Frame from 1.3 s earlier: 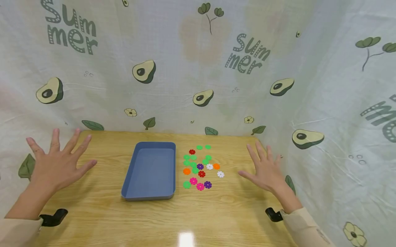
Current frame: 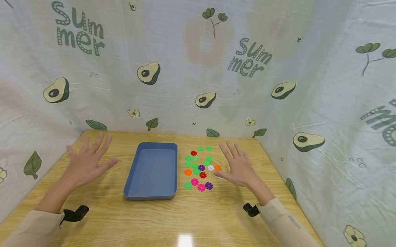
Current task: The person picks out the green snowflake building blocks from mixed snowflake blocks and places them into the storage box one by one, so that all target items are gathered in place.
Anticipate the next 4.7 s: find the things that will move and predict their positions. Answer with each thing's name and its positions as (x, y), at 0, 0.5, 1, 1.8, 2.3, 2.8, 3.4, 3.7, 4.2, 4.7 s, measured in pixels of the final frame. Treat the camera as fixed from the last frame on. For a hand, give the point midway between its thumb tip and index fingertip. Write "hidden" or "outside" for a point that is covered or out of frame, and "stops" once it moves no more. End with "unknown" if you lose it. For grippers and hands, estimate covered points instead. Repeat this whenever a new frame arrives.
green snowflake block: (188, 186) (188, 186) (188, 186) (188, 186) (188, 186) (188, 186) (187, 184) (187, 184) (186, 184) (186, 174)
left hand: (111, 149) (120, 153) (125, 161) (130, 169) (131, 170) (130, 172) unknown
right hand: (218, 159) (205, 161) (198, 166) (189, 177) (187, 185) (186, 188) (186, 188) (186, 189) (186, 189) (185, 177)

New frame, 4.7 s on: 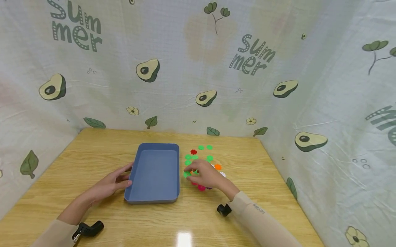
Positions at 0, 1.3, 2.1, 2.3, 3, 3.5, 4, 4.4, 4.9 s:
green snowflake block: (186, 174) (161, 157) (151, 154) stops
right hand: (185, 177) (159, 160) (149, 156) (148, 156) (149, 158) (150, 158) (148, 157) (148, 158) (159, 155)

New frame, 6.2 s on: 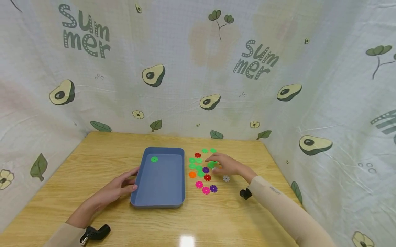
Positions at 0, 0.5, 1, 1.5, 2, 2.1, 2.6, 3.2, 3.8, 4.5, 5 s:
green snowflake block: (200, 174) (200, 174) (200, 174) (201, 176) (201, 176) (201, 177) (201, 177) (202, 177) (198, 168) (173, 158) (164, 158)
right hand: (210, 168) (207, 171) (200, 179) (200, 180) (200, 180) (200, 180) (201, 181) (201, 180) (196, 172) (172, 161) (163, 161)

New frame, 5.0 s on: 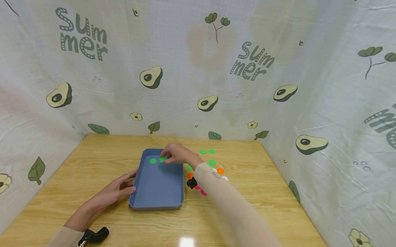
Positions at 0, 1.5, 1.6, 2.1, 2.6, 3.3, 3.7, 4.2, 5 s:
green snowflake block: (163, 159) (152, 167) stops
right hand: (161, 162) (149, 169) (149, 170) (150, 171) (149, 171) (149, 170) (149, 170) (158, 166) (194, 170)

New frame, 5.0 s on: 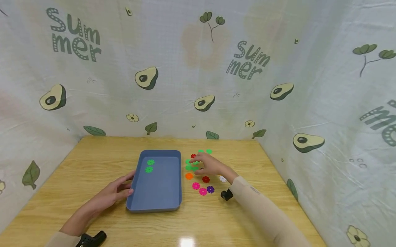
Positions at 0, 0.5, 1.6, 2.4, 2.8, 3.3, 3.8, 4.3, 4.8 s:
green snowflake block: (195, 169) (195, 169) (196, 172) (194, 173) (185, 174) (177, 176) (163, 171) (151, 169) (147, 171)
right hand: (192, 170) (194, 173) (195, 175) (193, 177) (185, 178) (176, 181) (162, 175) (148, 172) (145, 174)

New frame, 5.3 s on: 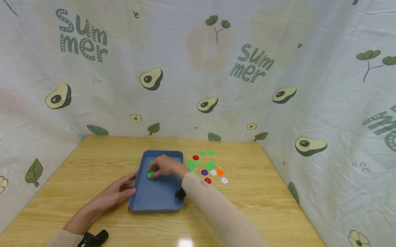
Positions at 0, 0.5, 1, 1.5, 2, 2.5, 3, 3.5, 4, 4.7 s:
right hand: (148, 178) (147, 180) (146, 181) (146, 181) (147, 182) (154, 179) (176, 173) (191, 170) (191, 172) (192, 175)

